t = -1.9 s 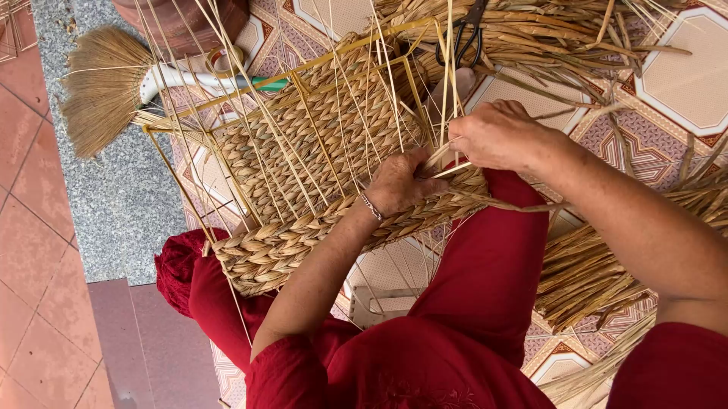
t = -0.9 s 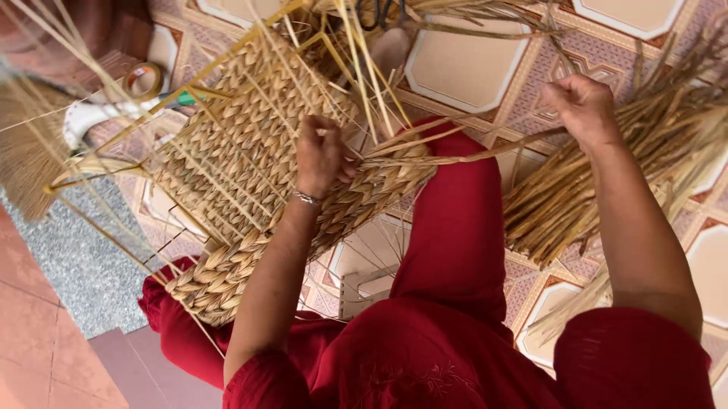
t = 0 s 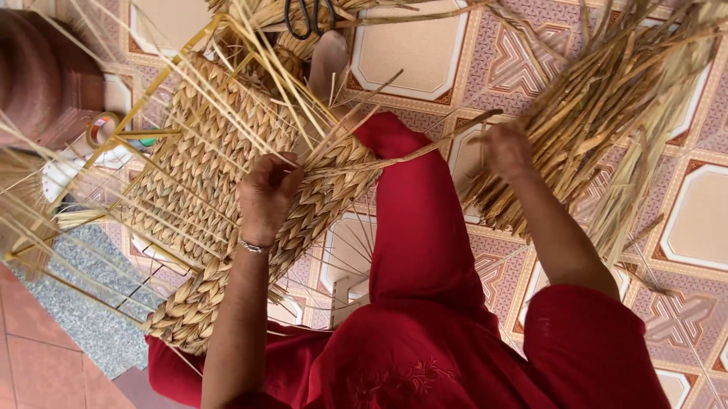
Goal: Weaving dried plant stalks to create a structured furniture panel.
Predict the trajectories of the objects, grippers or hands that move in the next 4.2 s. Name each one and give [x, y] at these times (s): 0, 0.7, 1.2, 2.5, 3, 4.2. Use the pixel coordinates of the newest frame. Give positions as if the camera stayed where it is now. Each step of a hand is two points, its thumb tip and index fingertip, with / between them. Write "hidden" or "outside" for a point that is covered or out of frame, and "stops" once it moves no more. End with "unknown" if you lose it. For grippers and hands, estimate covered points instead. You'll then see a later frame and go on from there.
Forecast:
woven basket on a yellow wire frame: [222, 182] [207, 188] [211, 192] [202, 201] [200, 201] [193, 198]
long tan dried stalk: hidden [429, 87] [427, 50] [386, 154] [400, 144] [417, 133]
left hand: [298, 170]/[295, 160] [314, 191]/[310, 181] [306, 161]/[298, 164] [329, 164]/[320, 164] [323, 164]/[312, 131] [306, 141]/[291, 115]
right hand: [488, 132]/[494, 139] [324, 167]/[332, 160] [329, 163]/[331, 151] [318, 116]/[336, 109] [311, 69]/[303, 49] [361, 166]/[353, 135]

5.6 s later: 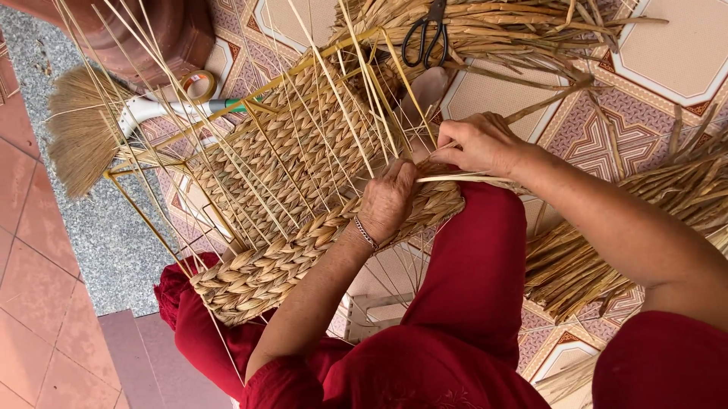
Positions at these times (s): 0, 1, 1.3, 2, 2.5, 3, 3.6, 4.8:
woven basket on a yellow wire frame: [290, 182] [295, 180] [289, 178] [288, 182] [280, 181] [278, 193] [280, 192] [287, 179]
long tan dried stalk: [500, 182] hidden hidden [490, 186] [469, 183] [450, 191] [470, 179] [490, 185]
left hand: [418, 178]/[413, 173] [431, 178]/[434, 161] [420, 152]/[410, 145] [427, 165]/[428, 165] [421, 160]/[426, 160] [407, 163]/[397, 166] [378, 164]/[369, 168] [389, 164]/[380, 165]
right hand: [439, 164]/[449, 155] [464, 148]/[460, 140] [459, 108]/[461, 98] [432, 144]/[425, 131] [434, 134]/[429, 139] [527, 124]/[519, 124] [602, 275]/[604, 267] [598, 273]/[597, 265]

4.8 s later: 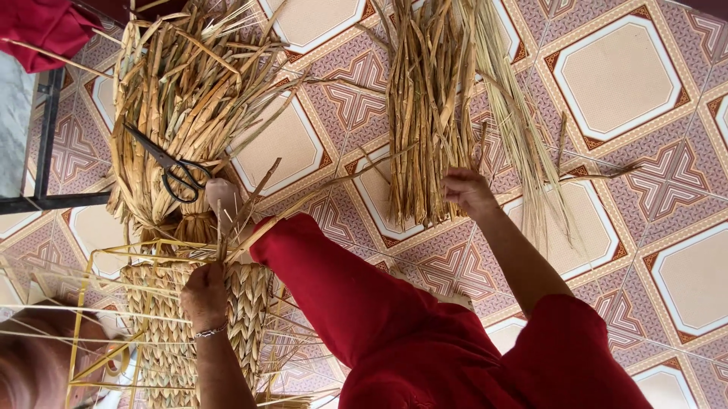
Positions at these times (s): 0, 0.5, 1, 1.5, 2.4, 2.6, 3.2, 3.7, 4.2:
woven basket on a yellow wire frame: [182, 329] [167, 375] [114, 403] outside stops
long tan dried stalk: [307, 200] [270, 232] [268, 237] [267, 245] stops
thin pale binding strip: [466, 125] [330, 172] outside outside outside outside outside outside outside
left hand: [213, 265]/[214, 268] [203, 285]/[196, 281] [159, 325]/[130, 322] outside outside outside outside [134, 405]/outside [132, 399]/[110, 406]
right hand: [445, 178]/[444, 171] [363, 255]/[355, 248] [199, 276]/[188, 273] [113, 356]/[86, 344] [130, 379]/[118, 386] [132, 381]/[122, 386] [149, 366]/[140, 374] [169, 352]/[157, 363] [173, 345]/[163, 351]

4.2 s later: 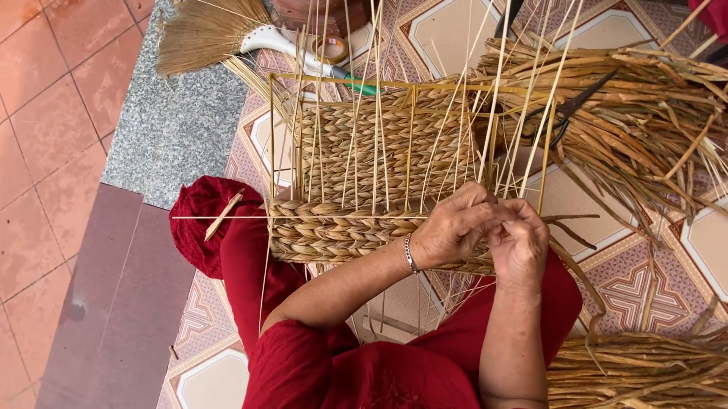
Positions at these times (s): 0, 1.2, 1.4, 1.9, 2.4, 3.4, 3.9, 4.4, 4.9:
thin pale binding strip: [336, 217] [338, 239] [290, 305] [477, 355] [504, 186] [591, 172] [602, 170] [607, 175] outside
pale curved split strip: hidden hidden hidden [435, 399] [464, 302] [513, 297] [494, 284] [526, 286] hidden
left hand: [497, 222]/[508, 215] [444, 283]/[438, 272] [396, 397]/[397, 382] [415, 382]/[413, 348] [412, 215]/[414, 209] [447, 188]/[446, 187] [465, 179]/[475, 176] [458, 183]/[459, 180] [458, 167]/[463, 166]
right hand: [505, 220]/[500, 213] [517, 238]/[508, 252] [502, 364]/[494, 365] [560, 269]/[551, 290] [617, 147]/[610, 146] [565, 166]/[557, 158] [575, 155]/[567, 151] [594, 160]/[586, 160] outside

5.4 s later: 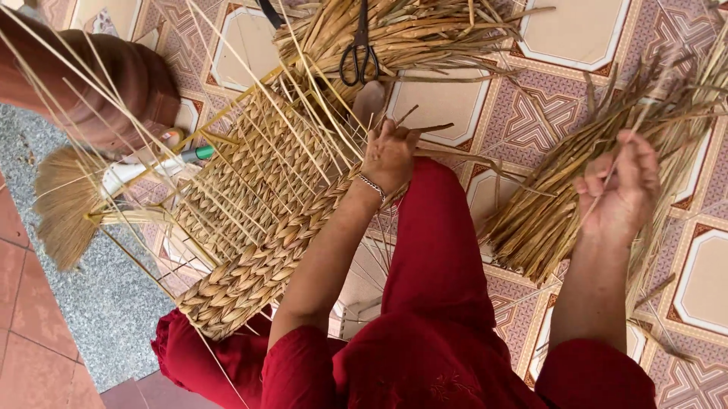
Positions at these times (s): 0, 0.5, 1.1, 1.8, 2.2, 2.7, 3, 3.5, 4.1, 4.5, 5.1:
long tan dried stalk: [472, 159] [451, 92] [496, 101] [464, 99] [452, 64] [425, 60] [371, 95] [364, 117] [357, 144] [337, 142] [301, 200]
thin pale binding strip: [614, 168] [584, 211] [515, 208] [444, 205] [432, 226] [430, 228] [433, 234] [432, 228] [431, 234] stops
left hand: [409, 154]/[419, 134] [378, 104]/[387, 110] [394, 106]/[401, 91] [396, 139]/[387, 128] [370, 127]/[363, 130] [372, 163]/[375, 144] [370, 184]/[380, 154] [367, 133]/[355, 130] [361, 152]/[353, 138] [334, 165]/[337, 158] [233, 232]/[249, 207]
right hand: [633, 147]/[625, 142] [623, 170]/[620, 164] [400, 154]/[398, 148] [391, 157]/[394, 157] [378, 155]/[378, 139] [382, 135]/[382, 135] [381, 134]/[387, 122] [383, 126]/[382, 127] [376, 138]/[372, 135] [377, 133]/[372, 140] [368, 141]/[380, 123]

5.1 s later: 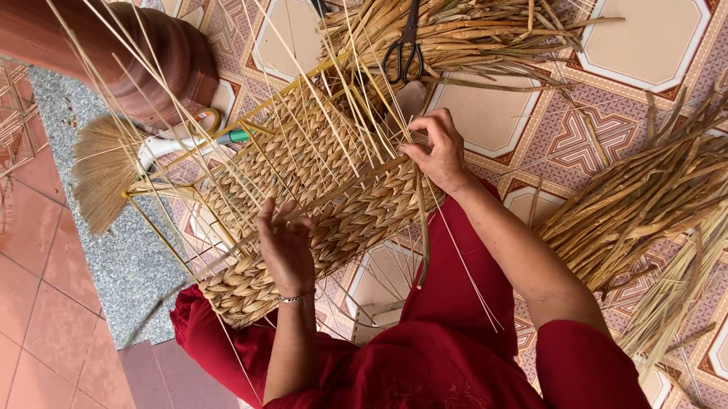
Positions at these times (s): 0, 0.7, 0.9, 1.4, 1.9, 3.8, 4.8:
long tan dried stalk: [324, 201] [281, 246] stops
long brown dried stalk: hidden hidden hidden hidden hidden [289, 289] [381, 246]
left hand: [253, 227]/[272, 203] [397, 148]/[389, 145] [383, 168]/[387, 171] [373, 178]/[371, 165] [363, 182]/[361, 181] unknown
right hand: [400, 146]/[415, 129] [413, 153]/[406, 144] [406, 154]/[402, 147] [405, 162]/[399, 163] [498, 139]/[496, 131] [401, 150]/[403, 144] [402, 140]/[395, 123]

